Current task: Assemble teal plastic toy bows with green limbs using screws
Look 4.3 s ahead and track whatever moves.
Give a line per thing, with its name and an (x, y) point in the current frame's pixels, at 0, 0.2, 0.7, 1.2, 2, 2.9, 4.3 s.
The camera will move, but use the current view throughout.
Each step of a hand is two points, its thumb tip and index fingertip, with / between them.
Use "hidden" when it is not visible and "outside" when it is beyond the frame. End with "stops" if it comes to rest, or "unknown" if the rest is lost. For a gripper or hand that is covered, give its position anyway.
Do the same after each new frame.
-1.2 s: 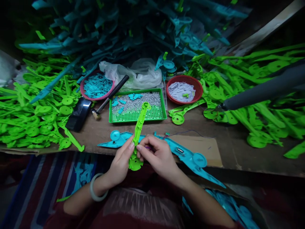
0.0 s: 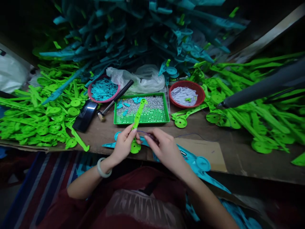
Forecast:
green plastic limb half (hollow side): (136, 123) (136, 122) (136, 120) (143, 124) (146, 118) (141, 124) (136, 139)
left hand: (138, 130)/(140, 127) (138, 128)/(139, 125) (138, 132)/(138, 115) (141, 134)/(145, 117) (148, 123)/(159, 114) (138, 133)/(143, 118) (134, 142)/(144, 138)
right hand: (146, 137)/(144, 137) (156, 135)/(154, 136) (162, 133)/(158, 124) (161, 133)/(158, 135) (155, 114)/(153, 120) (144, 125)/(145, 130) (142, 139)/(139, 139)

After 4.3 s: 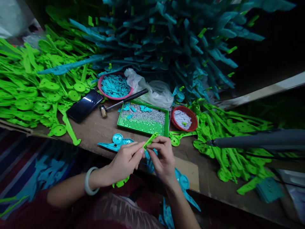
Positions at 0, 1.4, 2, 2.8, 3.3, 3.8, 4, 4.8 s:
green plastic limb half (hollow side): (144, 147) (135, 144) (124, 126) (109, 144) (100, 133) (107, 135) (113, 134) (117, 137)
teal toy bow body: (152, 163) (157, 158) (172, 157) (172, 160) (163, 159) stops
left hand: (144, 150)/(150, 147) (143, 128)/(144, 136) (124, 113)/(126, 118) (110, 130)/(111, 135) (98, 122)/(104, 126) (103, 126)/(107, 130) (108, 129)/(112, 131) (115, 132)/(117, 135)
right hand: (149, 149)/(148, 148) (147, 160)/(150, 143) (139, 151)/(142, 126) (156, 172)/(151, 164) (160, 172)/(165, 151) (134, 150)/(132, 143) (127, 149)/(128, 142) (128, 146)/(129, 151)

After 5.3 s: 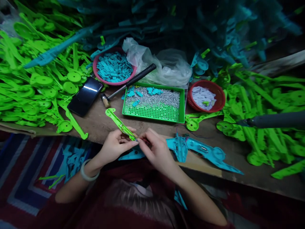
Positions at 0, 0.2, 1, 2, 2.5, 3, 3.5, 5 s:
green plastic limb half (hollow side): (125, 129) (124, 130) (119, 136) (120, 140) (119, 133) stops
teal toy bow body: (180, 146) (180, 146) (180, 146) (180, 146) (180, 146) (180, 146) (181, 148) (183, 154)
left hand: (138, 143)/(135, 131) (135, 140)/(132, 132) (134, 147)/(132, 141) (136, 153)/(132, 145) (131, 142)/(128, 137) (124, 137)/(120, 132) (122, 143)/(129, 140) (126, 142)/(126, 141)
right hand: (140, 139)/(140, 144) (139, 144)/(137, 143) (143, 155)/(137, 147) (143, 158)/(135, 151) (144, 150)/(138, 146) (149, 147)/(144, 144) (146, 153)/(140, 152) (140, 149)/(136, 148)

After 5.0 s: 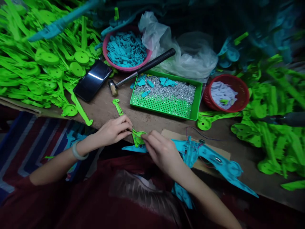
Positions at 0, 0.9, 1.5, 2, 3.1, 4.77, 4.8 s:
green plastic limb half (hollow side): (126, 122) (126, 122) (125, 119) (113, 116) (115, 120) hidden hidden
teal toy bow body: (191, 151) (191, 149) (190, 149) (175, 141) (173, 143) hidden hidden
left hand: (131, 132)/(131, 131) (136, 135)/(139, 136) (135, 134)/(137, 134) (117, 132)/(122, 133) (131, 142)/(137, 137) unknown
right hand: (146, 141)/(142, 139) (146, 137)/(146, 140) (157, 144)/(150, 139) (142, 140)/(134, 135) (147, 138)/(141, 136) outside outside

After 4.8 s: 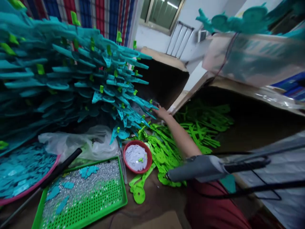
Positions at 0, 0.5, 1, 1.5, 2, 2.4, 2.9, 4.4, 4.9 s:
small hammer with black handle: (45, 183) (45, 183) (45, 183) (48, 185) (77, 145) (74, 147) stops
right hand: (150, 112)/(151, 109) (159, 137)/(158, 132) unknown

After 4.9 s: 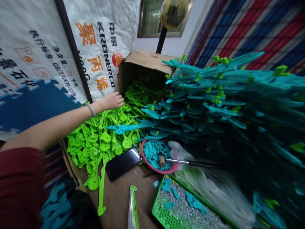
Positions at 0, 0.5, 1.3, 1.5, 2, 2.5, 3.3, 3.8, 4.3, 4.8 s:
green plastic limb half (hollow side): (135, 213) outside (138, 222) (139, 221) hidden hidden hidden hidden hidden hidden
translucent plastic blade insert: (131, 213) (131, 213) (138, 220) (141, 226) (138, 227) (135, 227) outside outside outside hidden
left hand: (119, 105)/(118, 108) (103, 161)/(97, 163) outside outside outside outside outside outside outside outside

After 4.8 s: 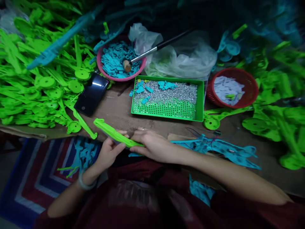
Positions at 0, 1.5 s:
green plastic limb half (smooth cover): (118, 136) (131, 137)
left hand: (124, 142)/(125, 135) (168, 125)/(169, 113)
right hand: (130, 150)/(130, 147) outside

